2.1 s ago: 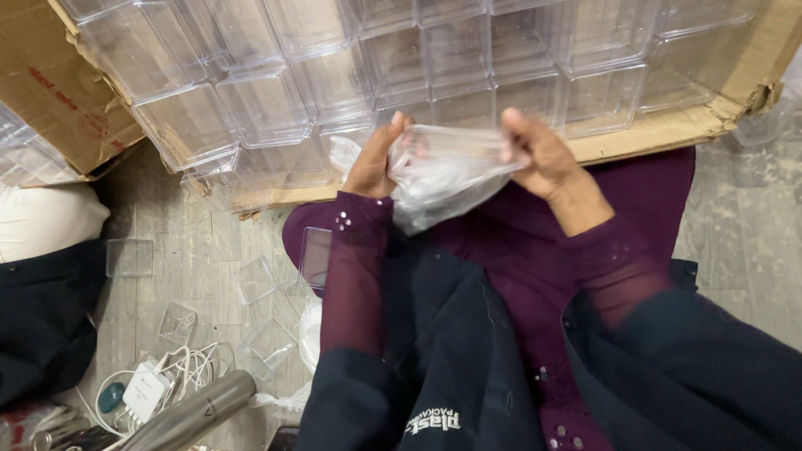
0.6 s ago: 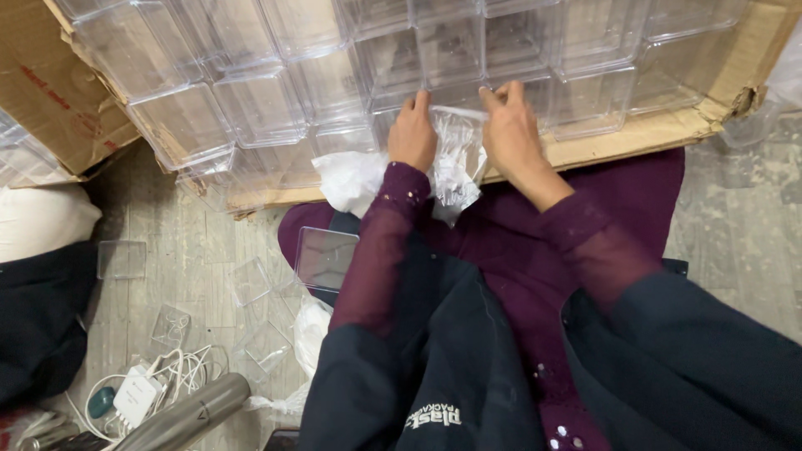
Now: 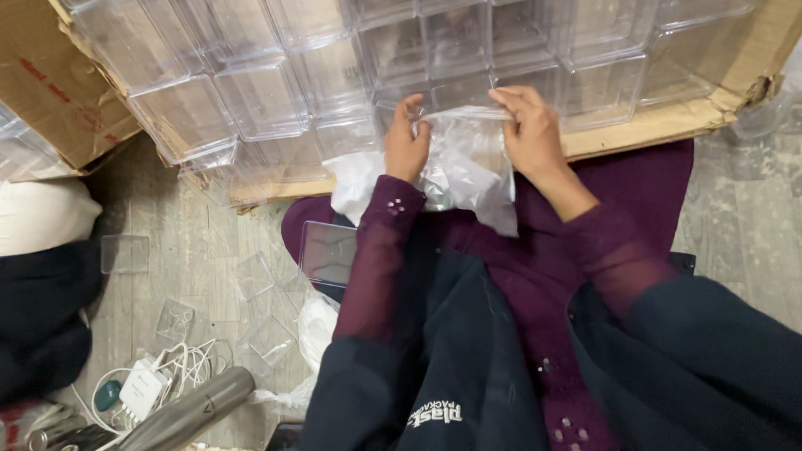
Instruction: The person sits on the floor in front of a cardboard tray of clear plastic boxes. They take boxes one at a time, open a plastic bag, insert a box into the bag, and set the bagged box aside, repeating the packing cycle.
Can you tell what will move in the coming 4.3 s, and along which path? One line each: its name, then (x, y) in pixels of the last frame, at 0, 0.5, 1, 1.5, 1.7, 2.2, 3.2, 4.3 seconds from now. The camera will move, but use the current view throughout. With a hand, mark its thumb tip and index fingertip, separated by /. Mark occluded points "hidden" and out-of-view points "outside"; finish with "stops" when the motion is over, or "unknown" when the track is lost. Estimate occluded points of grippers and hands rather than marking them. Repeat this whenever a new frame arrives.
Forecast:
bunch of plastic bags: (382, 182) (373, 183) (333, 191) (377, 184) (377, 186) (384, 186) (378, 183) (367, 196)
clear plastic bag: (474, 165) (415, 203) (372, 222) (410, 233) (409, 235) (409, 232) (411, 236) (399, 252)
clear plastic box: (464, 106) (462, 108) (454, 94) (424, 132) (426, 134) (428, 132) (437, 139) (528, 98)
clear plastic lid: hidden hidden (486, 224) (486, 224) (486, 224) (484, 217) (458, 144) hidden
left hand: (423, 123)/(417, 95) (336, 146)/(360, 123) (344, 126)/(370, 124) (382, 131)/(450, 149) (383, 128)/(448, 146) (388, 120)/(449, 148) (407, 128)/(434, 138) (406, 169)/(422, 157)
right hand: (511, 120)/(494, 91) (465, 136)/(459, 67) (469, 68)/(461, 58) (456, 118)/(463, 88) (483, 227)/(473, 184) (492, 250)/(456, 214) (460, 184)/(448, 89) (473, 127)/(465, 80)

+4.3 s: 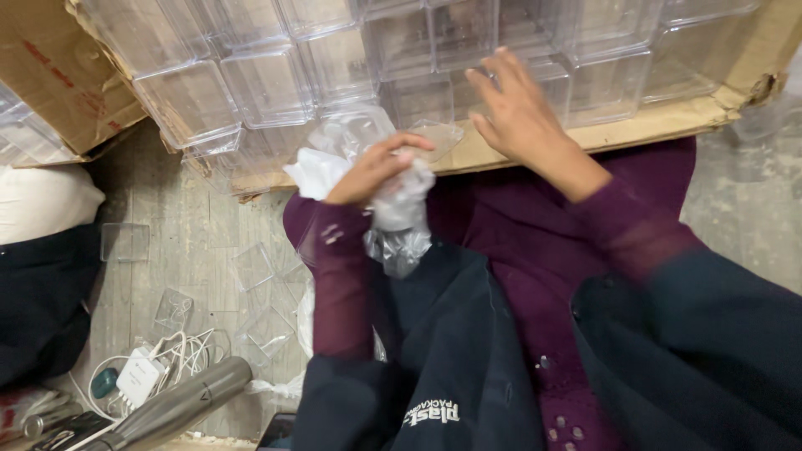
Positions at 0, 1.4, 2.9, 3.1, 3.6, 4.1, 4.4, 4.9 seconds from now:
bunch of plastic bags: (370, 188) (347, 240) (339, 254) (340, 256) (349, 264) (176, 426) (260, 351) (279, 322)
clear plastic box: (426, 140) (364, 164) (408, 195) (409, 196) (409, 189) (479, 92) (463, 103) (463, 103)
clear plastic lid: hidden (486, 180) (440, 182) (441, 183) (436, 181) hidden hidden hidden
clear plastic lid: (328, 238) (328, 238) (328, 238) (328, 238) (328, 238) (328, 238) (328, 238) (355, 209)
left hand: (410, 161)/(425, 150) (328, 209)/(375, 157) (388, 176)/(420, 189) (393, 175)/(424, 191) (388, 180)/(409, 172) (214, 338)/(205, 352) (259, 305)/(247, 313) (289, 278)/(276, 282)
right hand: (476, 123)/(470, 75) (441, 155)/(431, 148) (443, 240)/(408, 135) (445, 240)/(408, 138) (441, 228)/(419, 123) (456, 127)/(470, 85) (376, 213)/(374, 182) (398, 193)/(384, 178)

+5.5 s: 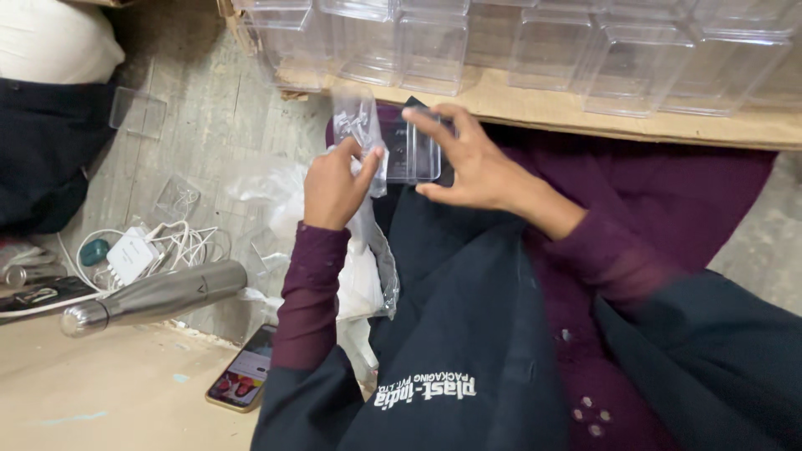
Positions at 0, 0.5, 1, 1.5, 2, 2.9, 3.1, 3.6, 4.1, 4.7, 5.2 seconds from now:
bunch of plastic bags: (307, 188) (285, 188) (302, 159) (305, 160) (306, 154) (303, 155) (303, 157) (309, 149) (334, 144) (365, 135) (359, 132)
clear plastic lid: (420, 147) (412, 153) (427, 157) (430, 163) (430, 164) (429, 163) (429, 162) (430, 159) (473, 123) hidden hidden
clear plastic box: (361, 138) (390, 153) (405, 156) (407, 162) (407, 163) (407, 162) (409, 162) (410, 157) (450, 121) (513, 93) (538, 67)
left hand: (365, 156)/(352, 158) (368, 197)/(340, 115) (404, 211)/(389, 117) (409, 208)/(395, 117) (411, 209)/(397, 118) (408, 210)/(400, 113) (410, 212)/(397, 113) (411, 201)/(401, 108) (447, 172)/(430, 66) (489, 111)/(479, 77) (469, 86)/(463, 70)
right hand: (426, 193)/(413, 113) (428, 196)/(410, 121) (433, 206)/(422, 105) (430, 212)/(417, 116) (429, 212)/(414, 118) (428, 211)/(415, 118) (427, 208)/(416, 117) (429, 205)/(417, 117) (466, 174)/(477, 80) (520, 114)/(515, 42) (540, 77)/(546, 37)

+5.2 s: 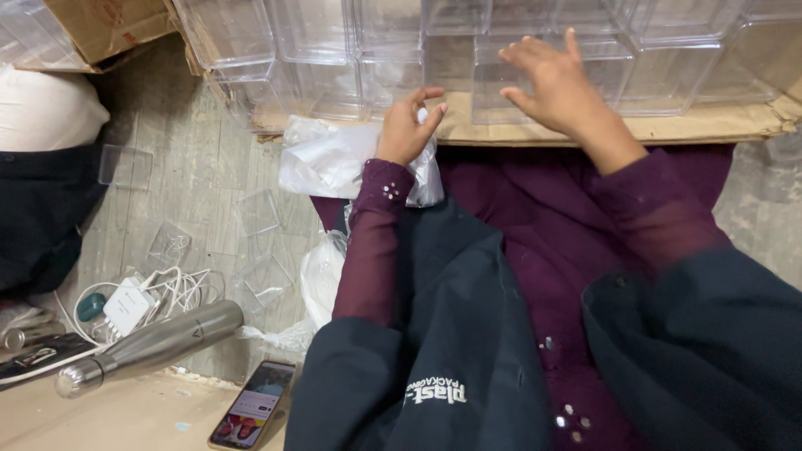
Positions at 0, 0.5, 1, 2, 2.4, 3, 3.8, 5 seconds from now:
bunch of plastic bags: (345, 160) (347, 159) (347, 163) (340, 163) (373, 171) (380, 171) (359, 166) (374, 167)
clear plastic box: (505, 83) (503, 87) (503, 87) (503, 87) (503, 87) (503, 87) (503, 87) (496, 115)
clear plastic bag: hidden hidden hidden hidden hidden (431, 139) (500, 143) (505, 131)
left hand: (444, 107)/(437, 92) (443, 104)/(440, 95) (437, 105)/(437, 99) (429, 105)/(432, 101) (435, 107)/(445, 106) (438, 108)/(443, 92) (452, 126)/(436, 129) (451, 94)/(453, 83)
right hand: (509, 91)/(510, 55) (604, 47)/(612, 12) (560, 40)/(569, 9) (535, 46)/(546, 15) (500, 62)/(484, 27) (437, 139)/(426, 118) (549, 113)/(542, 117) (547, 98)/(539, 79)

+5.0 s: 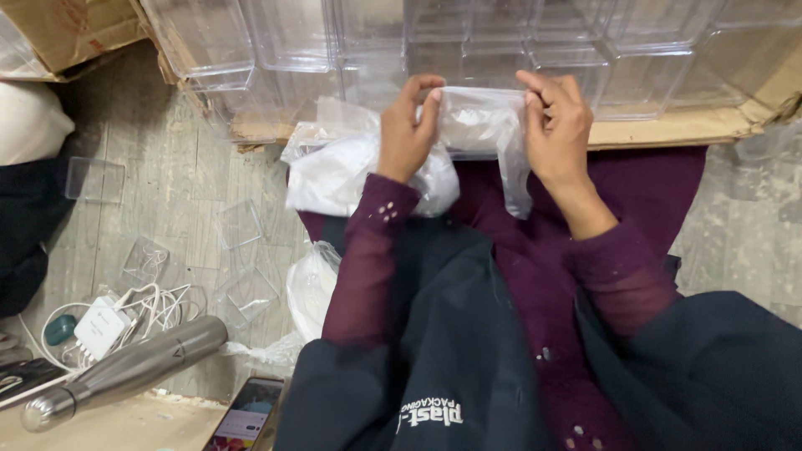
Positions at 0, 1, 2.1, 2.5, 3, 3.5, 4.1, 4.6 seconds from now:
bunch of plastic bags: (357, 173) (360, 211) (440, 193) (458, 193) (467, 197) (463, 206) (466, 203) (450, 190)
clear plastic box: (482, 115) (476, 147) hidden hidden hidden hidden hidden hidden
clear plastic bag: (491, 132) (481, 147) hidden hidden hidden hidden hidden hidden
clear plastic bag: hidden hidden hidden hidden (532, 152) (532, 157) (562, 163) (565, 149)
left hand: (435, 95)/(436, 83) (430, 131)/(424, 131) (446, 108)/(451, 92) (477, 110)/(492, 111) (491, 102)/(495, 109) (487, 98)/(495, 117) (487, 100)/(490, 117) (511, 71)/(510, 59)
right hand: (532, 97)/(523, 78) (514, 131)/(510, 123) unknown

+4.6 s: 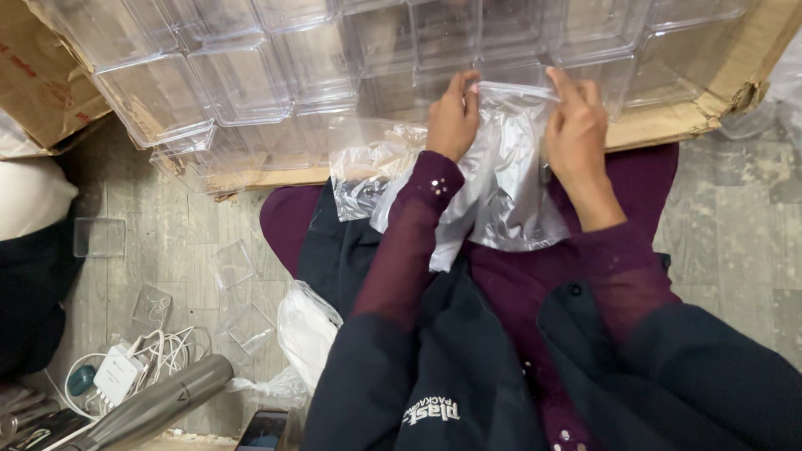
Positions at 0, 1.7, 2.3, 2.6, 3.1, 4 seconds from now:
bunch of plastic bags: (432, 207) (401, 159) (429, 160) (432, 172) (425, 190) (424, 221)
clear plastic bag: (516, 169) (735, 160) stops
clear plastic bag: hidden hidden (450, 134) (442, 134) (465, 177) (477, 203)
left hand: (475, 84)/(473, 72) (347, 91)/(365, 81) (417, 99)/(421, 87) (417, 104)/(424, 96) (398, 100)/(399, 107) (420, 151)/(420, 151)

